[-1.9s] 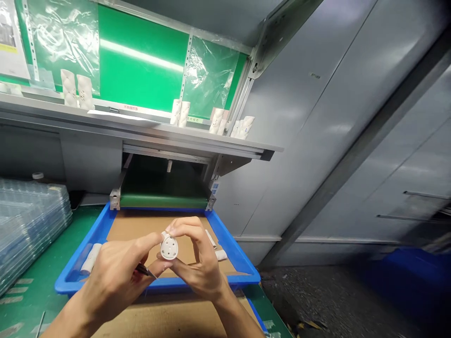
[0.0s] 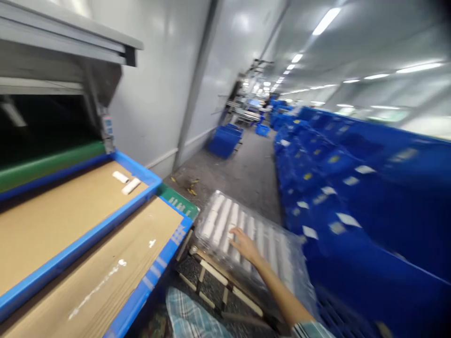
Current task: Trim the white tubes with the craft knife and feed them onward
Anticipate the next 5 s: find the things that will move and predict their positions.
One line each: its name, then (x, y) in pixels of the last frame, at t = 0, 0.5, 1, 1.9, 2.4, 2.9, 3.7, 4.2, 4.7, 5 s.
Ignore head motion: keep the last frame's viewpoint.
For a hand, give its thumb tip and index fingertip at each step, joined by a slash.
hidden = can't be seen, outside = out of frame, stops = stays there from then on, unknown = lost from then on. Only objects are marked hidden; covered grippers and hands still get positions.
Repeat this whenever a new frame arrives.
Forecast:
white tube: (14, 114) (14, 114) (13, 134) (7, 215) outside outside outside outside (6, 230) outside
right hand: (226, 232)/(226, 228) (164, 162)/(162, 158) unknown

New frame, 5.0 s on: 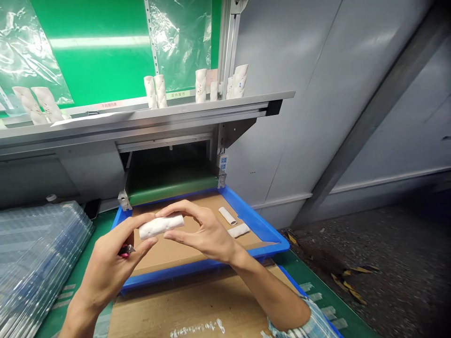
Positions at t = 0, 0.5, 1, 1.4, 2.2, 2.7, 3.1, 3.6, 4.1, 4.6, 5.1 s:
pink craft knife: (127, 252) (127, 251) (134, 244) (136, 235) (144, 236) (146, 240) (143, 239) (143, 235) (147, 239) (149, 239) (151, 241)
left hand: (153, 236)/(155, 217) (152, 235)/(152, 215) (154, 234)/(148, 227) (145, 230)/(143, 242) (158, 239)/(143, 247) (158, 240)/(145, 251) (159, 238)/(154, 228) (159, 239)/(151, 230) (159, 240)/(145, 249) (159, 242)/(148, 252) (160, 243)/(148, 257)
right hand: (162, 237)/(160, 216) (162, 237)/(160, 219) (154, 240)/(153, 226) (164, 234)/(151, 223) (167, 237)/(148, 229) (165, 234)/(151, 226) (161, 238)/(152, 225) (162, 239)/(153, 218) (161, 238)/(155, 225) stops

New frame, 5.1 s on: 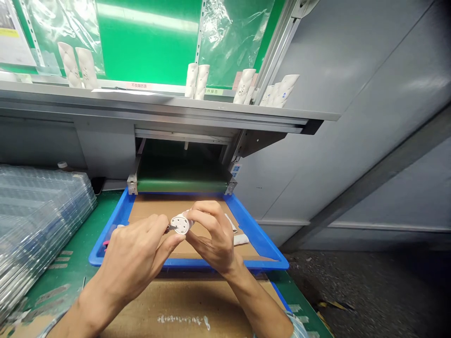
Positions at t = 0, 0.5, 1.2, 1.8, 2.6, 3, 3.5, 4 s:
pink craft knife: (168, 228) (156, 224) (168, 216) hidden hidden (164, 220) (153, 232) (142, 261)
left hand: (178, 232)/(161, 242) (175, 227)/(169, 217) (164, 220)/(176, 203) (165, 226)/(175, 212) (164, 224)/(175, 211) (166, 224)/(169, 217) (171, 226)/(180, 216) (164, 241)/(174, 231)
right hand: (182, 221)/(181, 214) (175, 225)/(179, 210) (181, 224)/(178, 205) (183, 221)/(176, 210) (182, 222)/(176, 211) (180, 219)/(177, 210) (182, 216)/(184, 211) (172, 233)/(175, 214)

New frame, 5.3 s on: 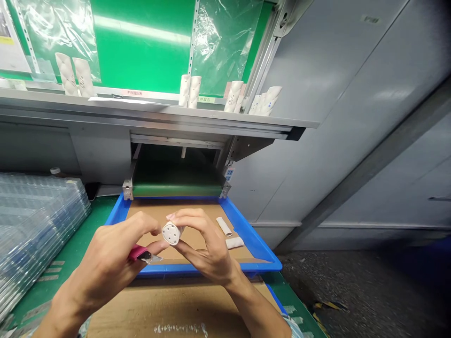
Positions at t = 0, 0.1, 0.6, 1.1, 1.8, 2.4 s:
pink craft knife: (142, 254) (143, 254) (145, 265) (152, 231) (152, 229) (159, 236)
white tube: (171, 233) (173, 232) (168, 225) (185, 216) (174, 229) (174, 229)
left hand: (161, 239)/(158, 237) (165, 241)/(163, 231) (164, 245)/(169, 228) (160, 230)/(156, 234) (174, 237)/(149, 240) (173, 236)/(152, 246)
right hand: (170, 241)/(171, 223) (170, 242)/(171, 223) (173, 231)/(174, 200) (175, 226)/(181, 205) (171, 237)/(168, 216) (172, 237)/(167, 218)

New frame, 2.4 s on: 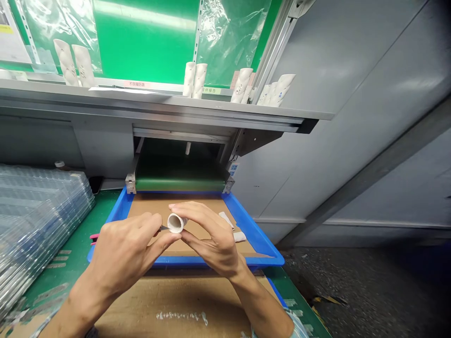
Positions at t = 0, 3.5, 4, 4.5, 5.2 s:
white tube: (188, 148) (188, 148) (174, 154) (167, 230) (188, 214)
right hand: (174, 231)/(169, 211) (194, 171)/(193, 168) (170, 158)/(173, 157) (168, 237)/(160, 221) (196, 225)/(188, 206)

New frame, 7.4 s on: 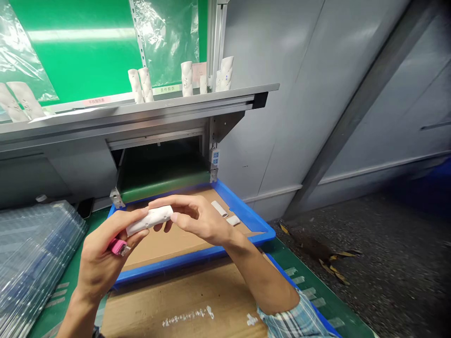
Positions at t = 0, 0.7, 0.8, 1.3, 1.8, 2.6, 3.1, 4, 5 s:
pink craft knife: (118, 247) (116, 247) (116, 247) (117, 247) (118, 246) (123, 212) (136, 226) (137, 229) (115, 240)
left hand: (145, 229)/(147, 213) (143, 230)/(145, 213) (143, 230)/(145, 213) (142, 231)/(145, 213) (143, 230)/(146, 213) (117, 218)/(126, 212) (144, 224)/(138, 211) (145, 226)/(139, 210) (141, 224)/(142, 213)
right hand: (167, 219)/(146, 209) (166, 223)/(146, 211) (167, 222)/(147, 210) (173, 228)/(146, 211) (167, 224)/(146, 211) (161, 215)/(151, 204) (162, 219)/(150, 211) (164, 223)/(149, 217) (154, 226)/(148, 199)

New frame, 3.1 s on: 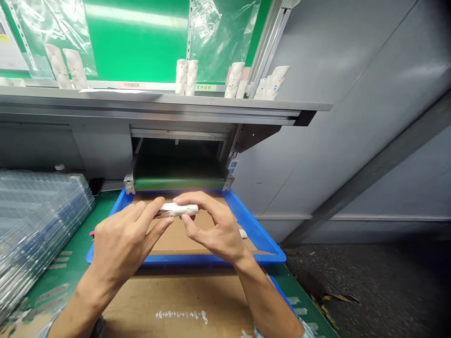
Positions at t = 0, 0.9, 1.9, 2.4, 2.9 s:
pink craft knife: (158, 215) (159, 218) (138, 223) stops
right hand: (185, 214)/(177, 204) (187, 219)/(176, 209) (179, 220)/(177, 191) (179, 221)/(178, 189) (177, 220)/(176, 194)

